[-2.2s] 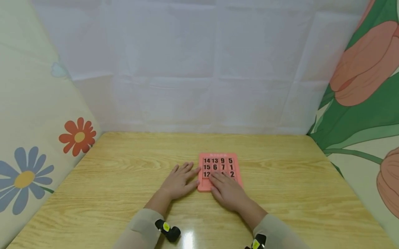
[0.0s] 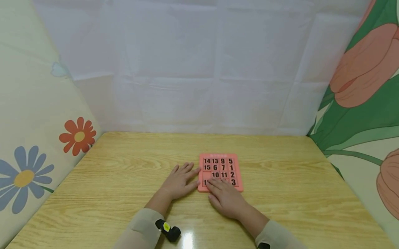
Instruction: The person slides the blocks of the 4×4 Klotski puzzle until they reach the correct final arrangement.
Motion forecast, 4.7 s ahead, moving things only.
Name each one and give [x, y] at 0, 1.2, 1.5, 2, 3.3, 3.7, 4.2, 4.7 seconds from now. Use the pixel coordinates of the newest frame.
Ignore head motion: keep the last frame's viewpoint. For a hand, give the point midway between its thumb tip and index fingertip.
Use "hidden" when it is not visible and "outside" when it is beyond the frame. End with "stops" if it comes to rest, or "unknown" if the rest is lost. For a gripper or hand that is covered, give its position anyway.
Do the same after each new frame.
right hand: [195, 188] [194, 172] [194, 173] [193, 173] [194, 181] [197, 175] [197, 167] [194, 166]

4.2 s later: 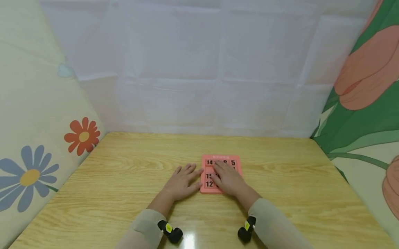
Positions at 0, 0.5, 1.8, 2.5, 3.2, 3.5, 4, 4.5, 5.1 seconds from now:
right hand: [199, 168] [197, 167] [197, 173] [201, 169] [198, 169] [196, 169] [195, 168] [195, 168] [209, 166]

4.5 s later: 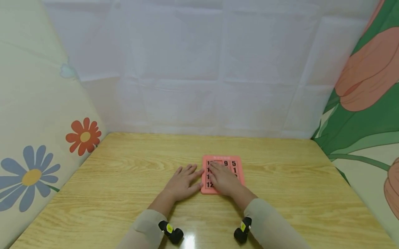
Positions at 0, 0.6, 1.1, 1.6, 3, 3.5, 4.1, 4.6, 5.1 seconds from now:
right hand: [196, 168] [210, 167] [209, 167] unknown

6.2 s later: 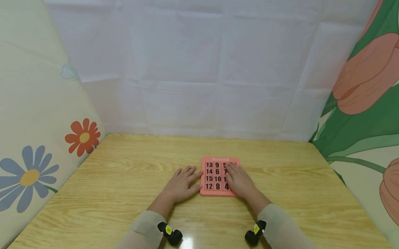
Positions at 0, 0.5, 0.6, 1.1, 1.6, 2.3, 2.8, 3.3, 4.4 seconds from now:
right hand: [213, 168] [219, 171] [220, 172] [219, 176] [219, 175] [218, 173] [218, 171] [217, 169] [221, 176]

